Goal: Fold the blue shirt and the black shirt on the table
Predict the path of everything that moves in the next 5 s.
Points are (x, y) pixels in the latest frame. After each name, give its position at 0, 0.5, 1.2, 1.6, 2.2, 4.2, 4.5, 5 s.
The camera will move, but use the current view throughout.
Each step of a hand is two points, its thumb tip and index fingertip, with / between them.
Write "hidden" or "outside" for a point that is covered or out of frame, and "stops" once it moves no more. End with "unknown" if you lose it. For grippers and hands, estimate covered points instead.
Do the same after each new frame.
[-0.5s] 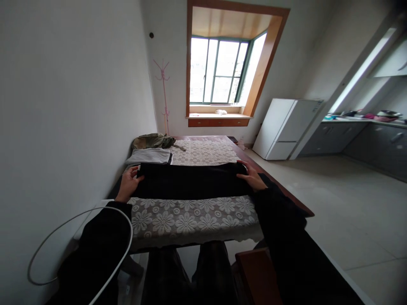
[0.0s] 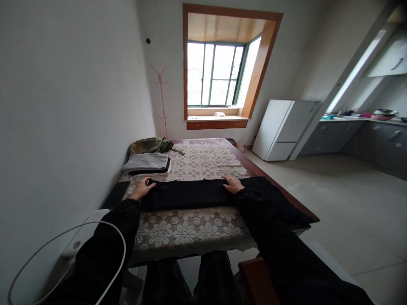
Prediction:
black shirt with white hem and red print: (189, 194) (191, 194) (195, 224) (194, 221) (194, 222) (194, 253) (195, 253) (194, 248)
left hand: (155, 184)/(152, 180) (148, 185)/(147, 185) (133, 256)/(138, 253) (156, 235)/(163, 215) (158, 217)/(160, 210) unknown
right hand: (224, 185)/(220, 178) (235, 184)/(231, 183) (253, 238)/(251, 238) (234, 197)/(230, 186) (235, 185)/(235, 175) outside outside (249, 296)/(250, 301)

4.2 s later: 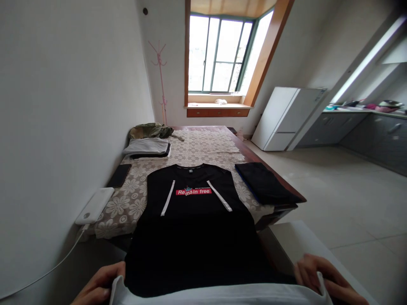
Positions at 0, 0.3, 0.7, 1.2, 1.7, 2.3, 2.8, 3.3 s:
black shirt with white hem and red print: (193, 225) (193, 225) (192, 222) (192, 222) (192, 218) (193, 215) (193, 202) (193, 203)
right hand: (322, 279)/(316, 288) (276, 271)/(273, 275) (238, 257)/(238, 262) (231, 197)/(228, 198) (221, 169)/(221, 168) (216, 167)/(215, 167) (223, 145)/(222, 146) (213, 162)/(212, 159)

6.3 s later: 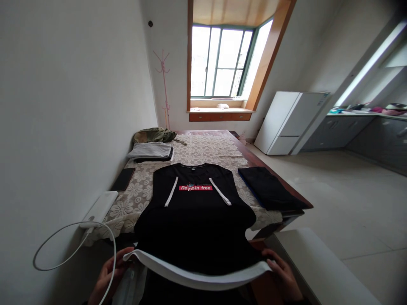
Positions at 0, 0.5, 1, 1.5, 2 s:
black shirt with white hem and red print: (195, 216) (195, 211) (195, 207) (193, 198) (193, 196)
left hand: (127, 263)/(131, 251) (119, 237)/(118, 234) (126, 211)/(128, 208) (152, 169)/(153, 170) (152, 164)/(152, 164)
right hand: (269, 261)/(262, 254) (288, 228)/(286, 233) (275, 207)/(272, 205) (233, 168)/(233, 170) (231, 163)/(230, 163)

